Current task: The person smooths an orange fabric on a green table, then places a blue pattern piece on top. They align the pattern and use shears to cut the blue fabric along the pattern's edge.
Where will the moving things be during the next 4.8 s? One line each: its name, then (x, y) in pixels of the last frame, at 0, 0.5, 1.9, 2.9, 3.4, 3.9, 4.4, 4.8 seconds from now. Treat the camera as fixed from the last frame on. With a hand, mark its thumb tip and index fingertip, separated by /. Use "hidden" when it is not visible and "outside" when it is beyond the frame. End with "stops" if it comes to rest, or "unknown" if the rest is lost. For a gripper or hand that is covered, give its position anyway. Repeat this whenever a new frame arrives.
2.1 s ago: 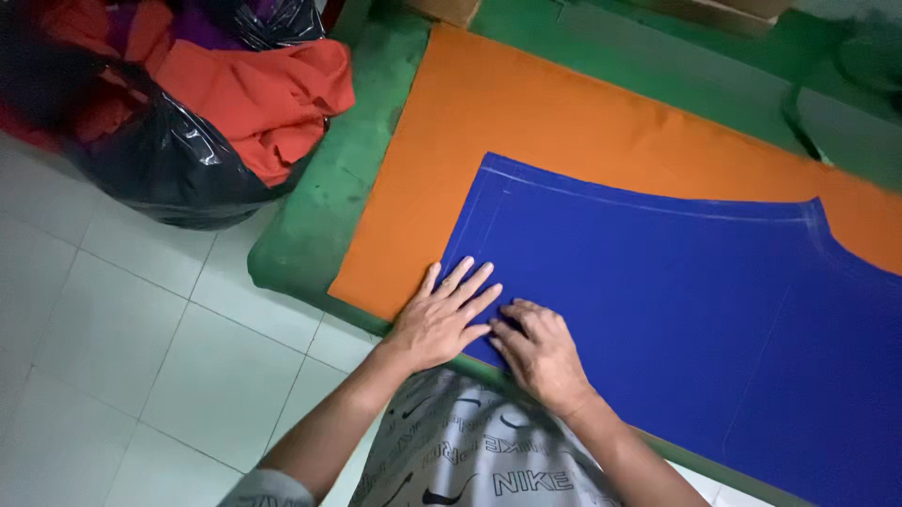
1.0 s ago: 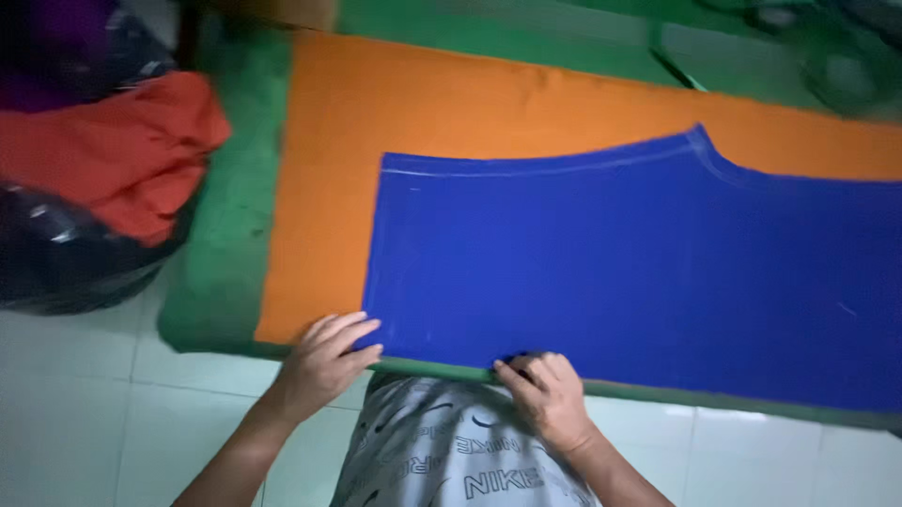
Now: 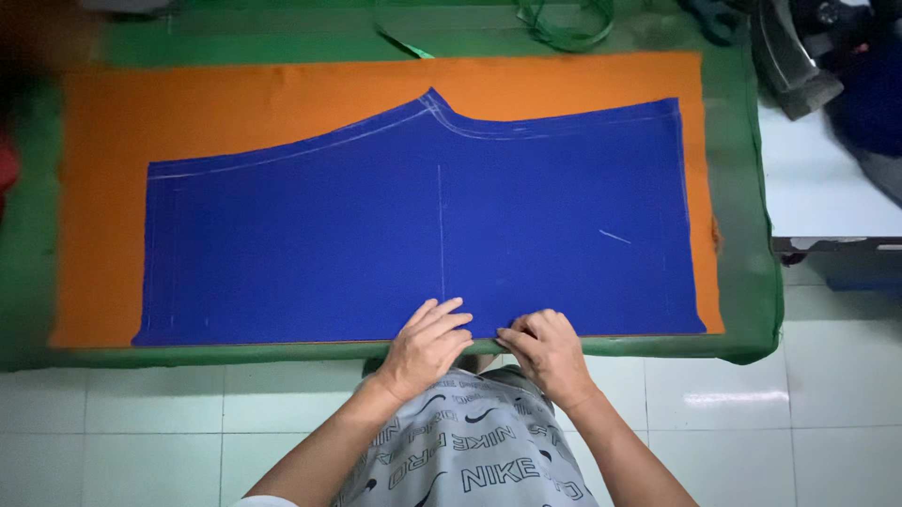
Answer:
blue fabric pattern piece: (420, 232) (419, 230) (434, 233) (431, 221) (430, 210) (425, 215) (423, 233) (423, 233)
left hand: (473, 350)/(471, 344) (538, 351)/(541, 343) (647, 334)/(661, 287) (648, 149)/(633, 117) (648, 137)/(664, 111) (649, 130)/(656, 111) (605, 241)/(588, 231) (583, 238)/(571, 190)
right hand: (502, 344)/(504, 344) (619, 344)/(619, 343) (675, 333)/(667, 345) (608, 290)/(655, 246) (610, 289)/(660, 244) (611, 289)/(660, 244) (615, 250)/(613, 248) (609, 218)/(622, 187)

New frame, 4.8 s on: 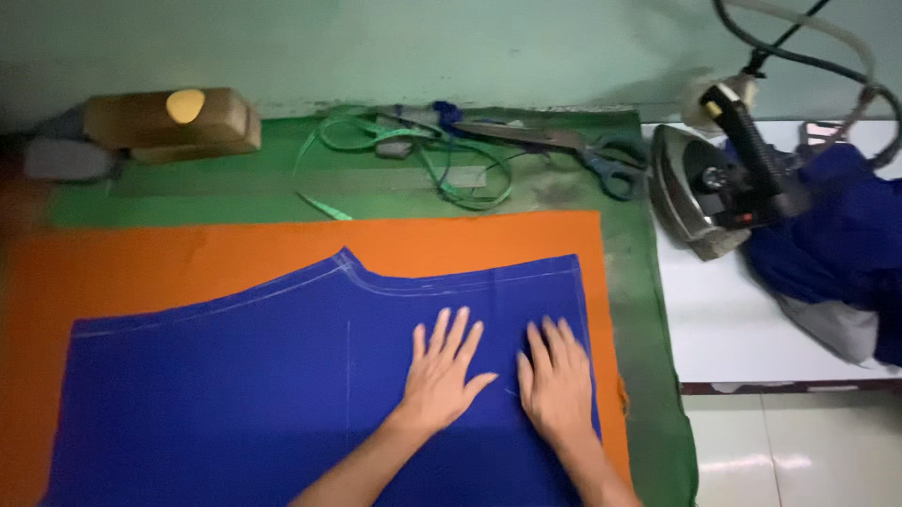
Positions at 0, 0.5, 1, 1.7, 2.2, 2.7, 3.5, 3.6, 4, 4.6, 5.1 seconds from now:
blue fabric pattern piece: (324, 387) (324, 387) (324, 387) (316, 399) (315, 399) (260, 412) (305, 397) (320, 391) (334, 387) stops
left hand: (497, 386)/(484, 335) (372, 319)/(343, 282) (271, 411)/(233, 378) outside outside outside (122, 329)/(117, 324) (132, 328)/(129, 320) (140, 319)/(130, 320) (140, 384)/(127, 342) (143, 373)/(113, 337)
right hand: (519, 368)/(530, 337) (519, 300)/(559, 267) (530, 293)/(565, 258) outside outside/(253, 506) outside (86, 468)/(83, 449) (88, 469)/(84, 451) (99, 465)/(100, 447) (228, 333)/(257, 299) (336, 296)/(388, 266)

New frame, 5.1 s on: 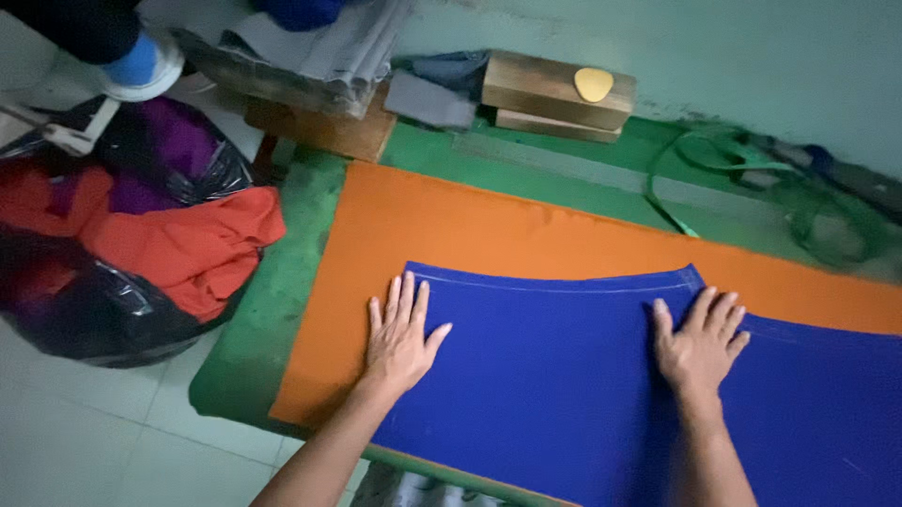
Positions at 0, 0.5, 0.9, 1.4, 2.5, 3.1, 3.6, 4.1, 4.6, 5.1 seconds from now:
blue fabric pattern piece: (648, 397) (648, 397) (636, 408) (629, 418) (657, 405) (648, 401) (646, 405) (661, 412) (647, 406) (647, 406)
left hand: (447, 333)/(424, 290) (417, 286)/(405, 249) (384, 470)/(385, 458) (376, 464)/(371, 462) outside outside outside outside outside/(831, 445) (782, 400)/(751, 344)
right hand: (659, 313)/(714, 297) (493, 392)/(532, 349) (413, 479)/(413, 468) (424, 475)/(415, 471) outside outside outside outside outside (869, 454)/outside

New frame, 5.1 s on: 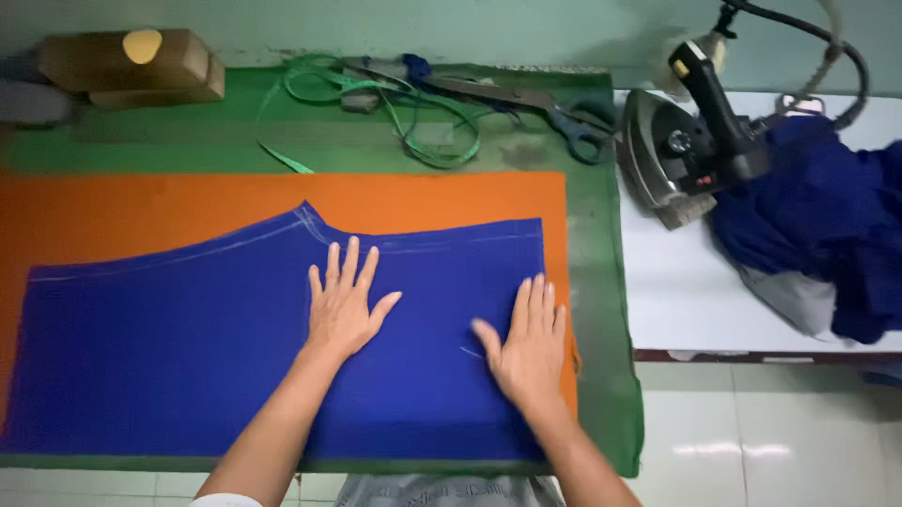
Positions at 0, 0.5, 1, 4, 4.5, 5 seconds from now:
large shears with dark teal handles: (536, 101) (536, 101) (529, 91) (569, 501) (574, 501) (516, 389)
left hand: (401, 303)/(377, 258) (334, 257)/(303, 223) (353, 265)/(325, 225) (521, 232)/(518, 230) (488, 409)/(480, 411) (456, 466)/(457, 461)
right hand: (474, 332)/(524, 291) (485, 263)/(535, 224) (587, 151)/(571, 111) outside outside (521, 437)/(551, 395)

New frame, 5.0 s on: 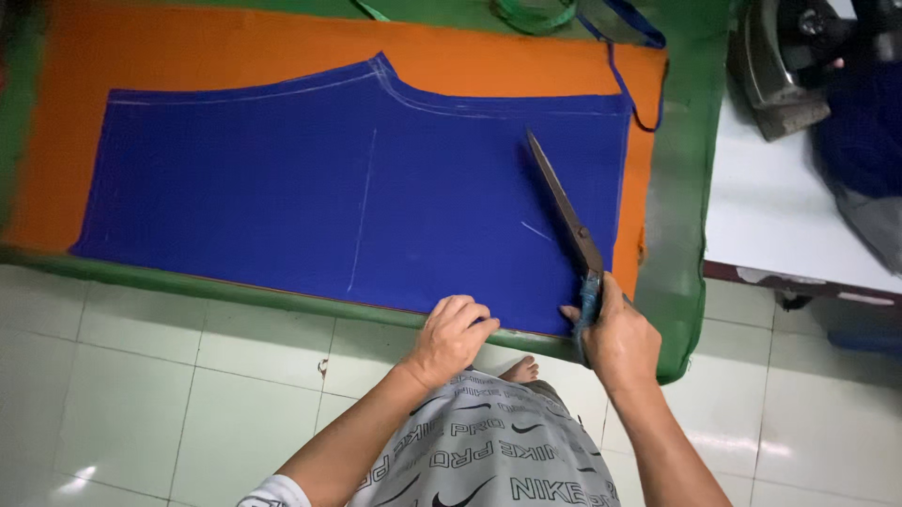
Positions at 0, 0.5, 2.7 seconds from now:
large shears with dark teal handles: (584, 242) (541, 203) hidden
left hand: (496, 332)/(497, 330) (478, 328)/(481, 327) (588, 345)/(595, 342)
right hand: (566, 316)/(604, 283) (543, 275)/(569, 228) unknown

